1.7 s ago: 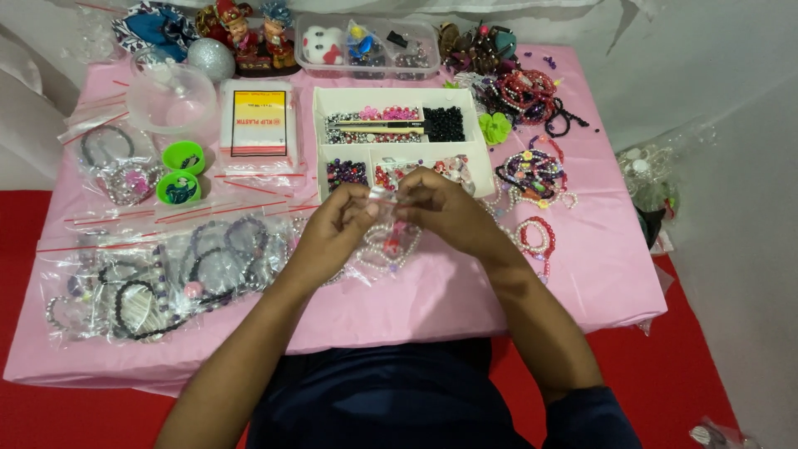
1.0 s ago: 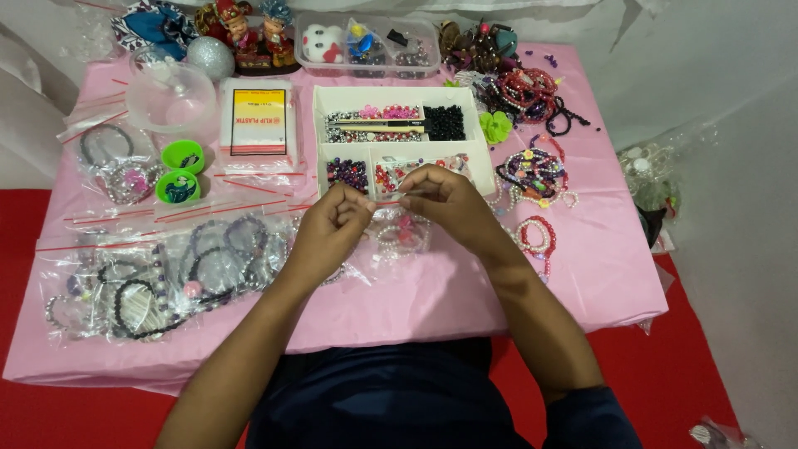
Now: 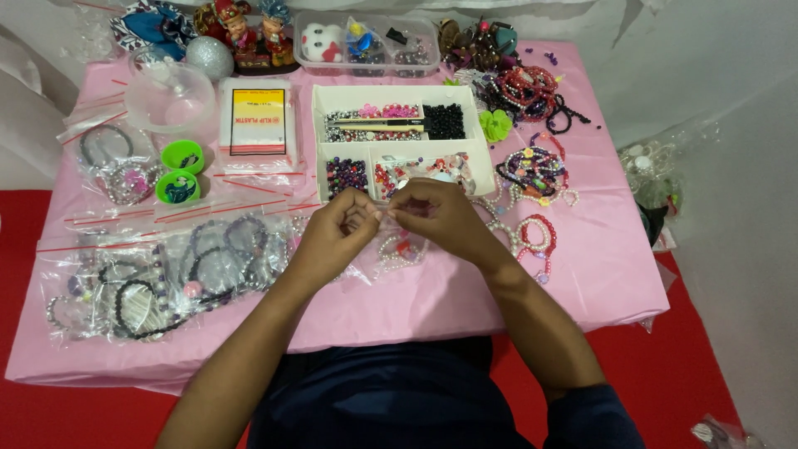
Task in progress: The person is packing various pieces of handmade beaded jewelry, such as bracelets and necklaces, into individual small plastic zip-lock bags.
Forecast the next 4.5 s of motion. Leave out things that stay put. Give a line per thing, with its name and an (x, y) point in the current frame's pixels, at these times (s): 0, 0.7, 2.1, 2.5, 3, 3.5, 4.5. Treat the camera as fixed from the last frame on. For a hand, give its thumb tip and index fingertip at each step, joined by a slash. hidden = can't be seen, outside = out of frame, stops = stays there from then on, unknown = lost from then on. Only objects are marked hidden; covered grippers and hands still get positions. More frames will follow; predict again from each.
zip-lock bag of pearl bracelets with pink and red star charms: (398, 243) (399, 244) (395, 246) (395, 238) (392, 220) (390, 198) (385, 195)
left hand: (379, 220)/(376, 215) (383, 218)/(380, 212) (380, 217)/(377, 211) (384, 210)/(381, 205) (387, 204)/(387, 200) (376, 164)/(383, 158) (350, 154)/(357, 150)
right hand: (392, 218)/(388, 212) (389, 214)/(385, 208) (395, 215)/(397, 213) (398, 208)/(400, 207) (402, 206)/(401, 206) (415, 176)/(412, 176) (415, 181)/(409, 176)

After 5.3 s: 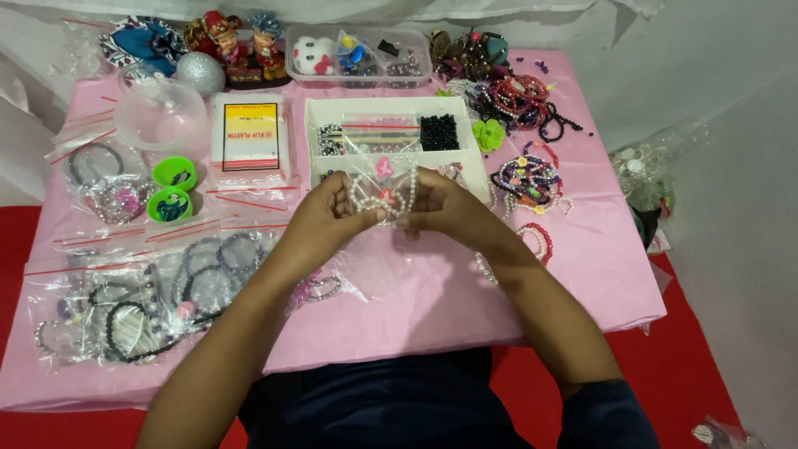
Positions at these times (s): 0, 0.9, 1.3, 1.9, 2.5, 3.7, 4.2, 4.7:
zip-lock bag of pearl bracelets with pink and red star charms: (382, 178) (383, 193) (385, 190) (389, 186) (388, 192) (382, 200) (263, 272) (274, 267)
left hand: (371, 216)/(360, 201) (379, 201)/(380, 192) (377, 207)/(370, 209) (367, 210)/(366, 201) (364, 195)/(360, 194) (352, 216)/(352, 194) (245, 274)/(222, 263) (271, 279)/(275, 254)
right hand: (399, 225)/(394, 201) (394, 209)/(385, 201) (397, 196)/(390, 201) (394, 208)/(395, 204) (398, 196)/(401, 199) (414, 194)/(406, 177) (293, 252)/(302, 240) (297, 263)/(307, 245)

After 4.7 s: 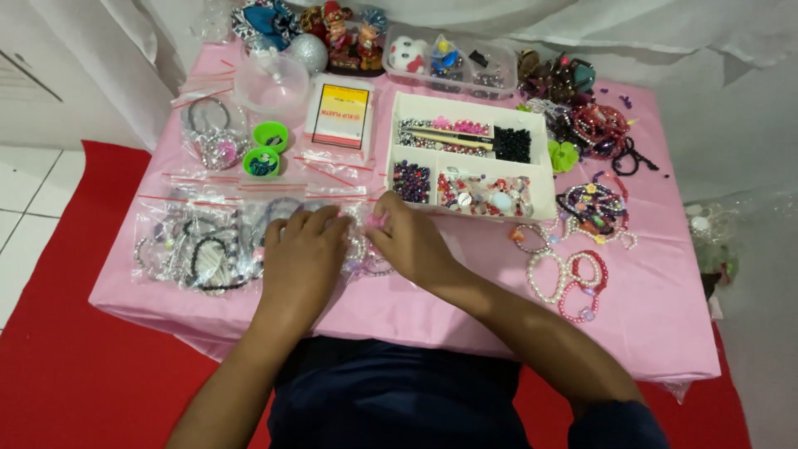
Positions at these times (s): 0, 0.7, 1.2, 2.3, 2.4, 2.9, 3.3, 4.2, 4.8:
zip-lock bag of pearl bracelets with pink and red star charms: (348, 233) (342, 217) stops
clear zip-lock bag with red strip: hidden (435, 244) (441, 242) (475, 193) (475, 193) (472, 202) (452, 200) stops
left hand: (342, 244)/(348, 223) (427, 228)/(429, 220) (451, 205)/(453, 200) (436, 211)/(440, 196) (436, 204)/(440, 198) (451, 221)/(445, 215) (454, 227)/(446, 216) (456, 228)/(454, 219) (454, 224)/(451, 213)
right hand: (366, 235)/(379, 221) (431, 279)/(430, 268) (429, 288)/(430, 272) (527, 169)/(520, 172) (525, 169)/(514, 175) (472, 212)/(469, 214) (451, 224)/(459, 211) (460, 215)/(458, 223) (463, 220)/(456, 212)

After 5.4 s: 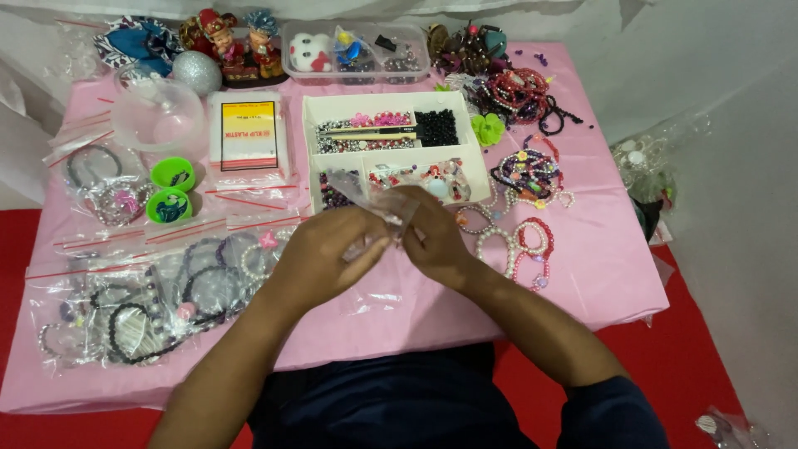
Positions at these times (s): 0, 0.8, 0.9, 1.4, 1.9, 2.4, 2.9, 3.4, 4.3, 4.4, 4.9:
clear zip-lock bag with red strip: (370, 202) (369, 196) (372, 199) (371, 200) (378, 193) (377, 189) (378, 197) (394, 202) (383, 221) (379, 225) (388, 224)
left hand: (386, 240)/(382, 236) (331, 202)/(336, 192) (334, 200)/(338, 192) (328, 204)/(327, 200) (333, 205)/(332, 205) (323, 193)/(327, 190) (334, 196)/(321, 213) (400, 267)/(405, 199) (390, 240)/(382, 193) (390, 238)/(383, 195) (396, 246)/(393, 194)
right hand: (398, 218)/(379, 206) (402, 211)/(393, 203) (392, 217)/(384, 181) (389, 216)/(382, 174) (409, 203)/(407, 164) (406, 209)/(406, 164) (396, 217)/(392, 167) (372, 239)/(387, 220) (395, 221)/(389, 208) (425, 198)/(413, 194) (472, 232)/(475, 228)

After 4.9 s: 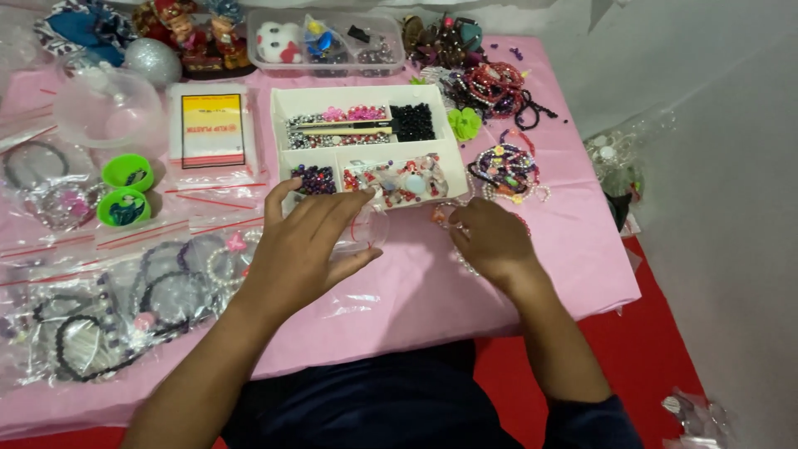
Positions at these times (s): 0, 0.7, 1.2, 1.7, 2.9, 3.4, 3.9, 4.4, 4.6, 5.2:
clear zip-lock bag with red strip: (364, 226) (375, 236) (362, 235) (360, 232) (347, 237) (346, 267) (363, 275) (368, 268) (368, 264) (362, 244)
silver bead bracelet with orange charm: (449, 216) (454, 214) (443, 200) (397, 218) (367, 220) (365, 211) (389, 200) (391, 199) (398, 200) (383, 210)
left hand: (374, 248)/(369, 194) (387, 262)/(380, 206) (382, 261)/(365, 192) (384, 257)/(365, 192) (377, 267)/(351, 189) (365, 257)/(345, 206) (369, 278)/(327, 256) (358, 277)/(344, 226) (359, 268)/(362, 250) (374, 237)/(353, 232)
right hand: (452, 230)/(455, 226) (470, 198)/(466, 191) (451, 182)/(440, 176) (401, 202)/(392, 190) (368, 210)/(366, 195) (374, 201)/(370, 191) (399, 181)/(392, 174) (398, 184)/(392, 175) (417, 179)/(412, 170) (403, 196)/(396, 188)

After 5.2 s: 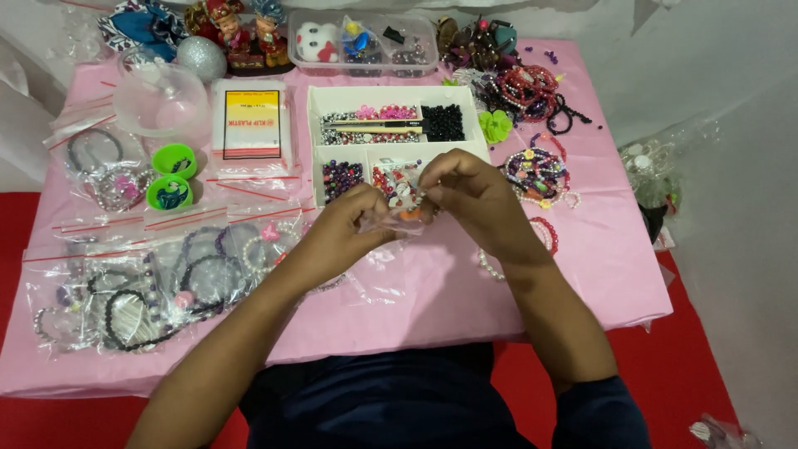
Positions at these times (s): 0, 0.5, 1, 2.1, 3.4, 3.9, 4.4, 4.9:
clear zip-lock bag with red strip: (389, 237) (395, 239) (385, 234) (381, 226) (372, 214) (382, 211) stops
silver bead bracelet with orange charm: (413, 203) (410, 214) (403, 219) (386, 222) (384, 214) (392, 218) (388, 221) (386, 228)
left hand: (401, 231)/(381, 225) (398, 225)/(406, 212) (388, 221)/(395, 203) (380, 208)/(379, 192) (387, 222)/(386, 212) (381, 220)/(379, 215) (383, 214)/(387, 203) (383, 219)/(384, 198)
right hand: (432, 191)/(426, 184) (413, 192)/(412, 177) (409, 191)/(409, 178) (401, 191)/(392, 190) (384, 218)/(387, 205) (411, 182)/(410, 184) (399, 195)/(399, 192) (394, 210)/(385, 213)

